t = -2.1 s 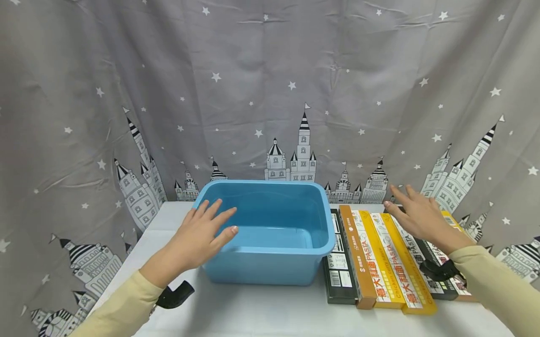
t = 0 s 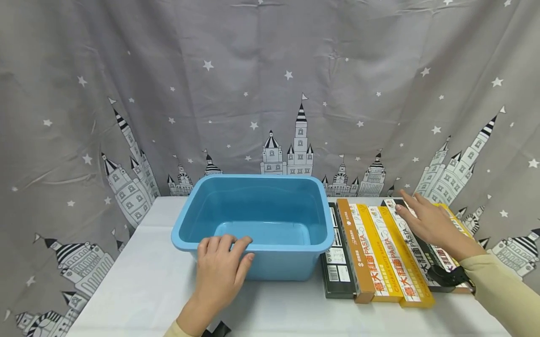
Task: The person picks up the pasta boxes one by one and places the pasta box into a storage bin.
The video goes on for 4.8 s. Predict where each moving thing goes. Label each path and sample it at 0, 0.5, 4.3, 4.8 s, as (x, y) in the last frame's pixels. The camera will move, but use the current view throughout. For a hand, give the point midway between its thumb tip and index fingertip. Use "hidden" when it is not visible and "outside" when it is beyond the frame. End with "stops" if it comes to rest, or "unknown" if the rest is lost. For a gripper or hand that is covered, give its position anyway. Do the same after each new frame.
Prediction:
right hand: (387, 198) (407, 207) unknown

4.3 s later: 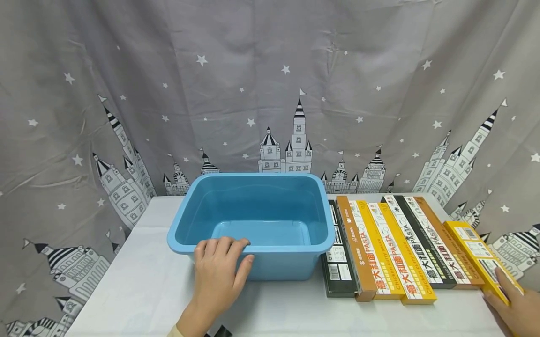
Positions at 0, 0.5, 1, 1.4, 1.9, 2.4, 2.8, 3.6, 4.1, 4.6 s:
yellow pasta box: hidden (475, 231) (405, 182) (338, 164) (266, 184) (250, 200) (247, 207) (250, 219) stops

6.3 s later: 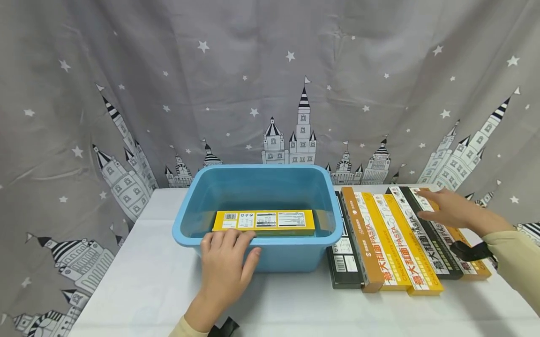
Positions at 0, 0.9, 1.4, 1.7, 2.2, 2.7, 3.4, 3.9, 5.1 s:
brown pasta box: (451, 234) (450, 232) (450, 232) (455, 236) (458, 238) (457, 238) (456, 238) (456, 238) (362, 154)

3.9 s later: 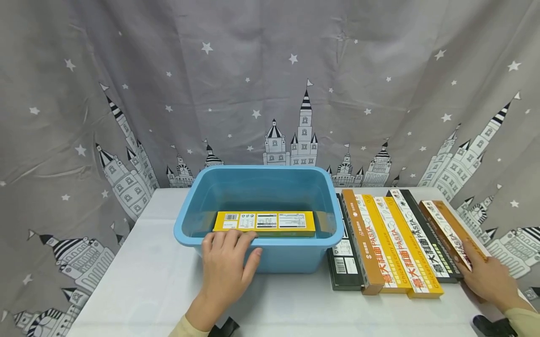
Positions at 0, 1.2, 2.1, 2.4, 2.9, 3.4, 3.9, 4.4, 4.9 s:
brown pasta box: (456, 241) (364, 155) (276, 179) (265, 193) (258, 199) (260, 207) (262, 211) stops
right hand: (453, 252) (365, 168) (281, 186) (267, 199) (254, 206) (254, 212) (260, 202) (259, 199) (268, 192)

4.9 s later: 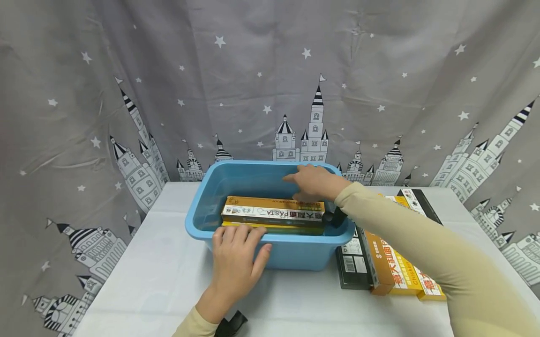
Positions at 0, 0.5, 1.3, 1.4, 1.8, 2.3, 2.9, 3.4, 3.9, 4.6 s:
black pasta box: (421, 208) (421, 208) (421, 208) (421, 208) (421, 208) (431, 226) (440, 234) (449, 238) stops
right hand: (278, 188) (315, 179) (392, 208) (399, 213) (416, 228) (419, 232) (426, 239) (444, 255) (445, 250) (445, 251)

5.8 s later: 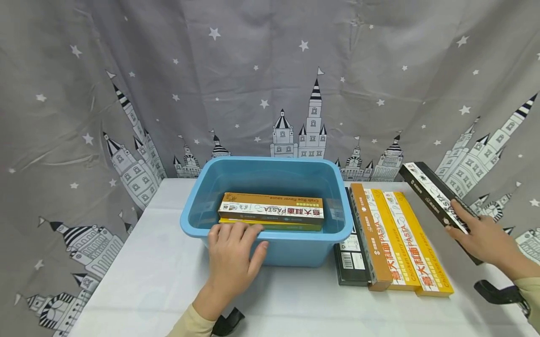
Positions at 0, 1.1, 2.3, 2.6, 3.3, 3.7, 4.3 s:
black pasta box: (446, 206) (324, 169) (266, 218) (264, 217) (262, 219) stops
right hand: (438, 210) (325, 176) (262, 222) (258, 223) (261, 227) stops

